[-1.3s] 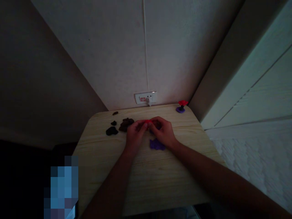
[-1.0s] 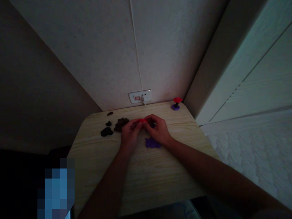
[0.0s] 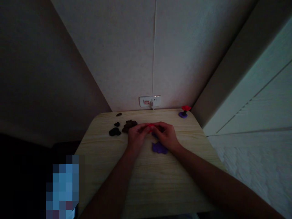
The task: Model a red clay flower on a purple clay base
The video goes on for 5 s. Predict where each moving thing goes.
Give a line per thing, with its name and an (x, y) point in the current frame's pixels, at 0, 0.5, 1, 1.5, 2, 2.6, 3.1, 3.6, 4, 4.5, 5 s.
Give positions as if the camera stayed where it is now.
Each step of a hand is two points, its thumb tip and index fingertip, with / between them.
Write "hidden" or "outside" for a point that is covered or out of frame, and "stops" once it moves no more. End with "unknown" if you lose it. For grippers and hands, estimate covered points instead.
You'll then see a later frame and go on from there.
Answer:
right hand: (150, 128)/(150, 127) (151, 125)/(151, 127) (151, 125)/(152, 125) (151, 125)/(151, 125) (151, 125)/(150, 124) (150, 126)/(150, 126) (150, 126)/(149, 123) (150, 125)/(149, 124) (151, 126)/(149, 122) (152, 125)/(151, 121) (152, 125)/(152, 121)

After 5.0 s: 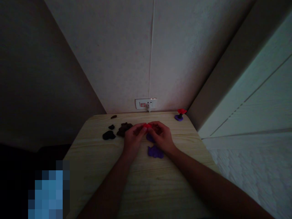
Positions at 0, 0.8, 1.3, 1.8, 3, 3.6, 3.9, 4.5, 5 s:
right hand: (148, 128)/(148, 125) (147, 129)/(145, 124) (147, 129)/(147, 124) (147, 129)/(150, 127) (147, 130)/(146, 127) (147, 130)/(146, 129) (147, 130)/(146, 128) (146, 129)/(148, 130) (147, 127)/(148, 131)

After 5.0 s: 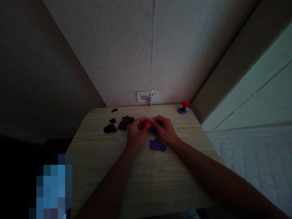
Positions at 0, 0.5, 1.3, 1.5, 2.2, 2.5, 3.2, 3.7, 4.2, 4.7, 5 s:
left hand: (151, 124)/(149, 120) (152, 123)/(146, 119) (148, 120)/(146, 120) (148, 120)/(145, 120) (148, 122)/(147, 124) (147, 122)/(146, 123) (147, 121)/(146, 121) (148, 120)/(146, 120) (148, 122)/(148, 124) (146, 119)/(145, 119) (150, 123)/(147, 120)
right hand: (149, 120)/(150, 124) (149, 121)/(151, 122) (147, 124)/(147, 120) (147, 124)/(147, 119) (148, 125)/(148, 126) (147, 125)/(147, 126) (146, 125)/(145, 122) (147, 124)/(148, 123) (148, 123)/(148, 127) (146, 124)/(146, 120) (147, 122)/(148, 122)

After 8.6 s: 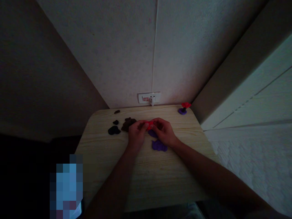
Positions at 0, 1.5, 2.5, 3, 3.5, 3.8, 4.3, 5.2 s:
right hand: (149, 125)/(150, 124) (148, 127)/(148, 121) (147, 128)/(149, 122) (147, 129)/(149, 124) (147, 128)/(149, 124) (147, 129)/(149, 124) (147, 128)/(149, 122) (149, 125)/(148, 118)

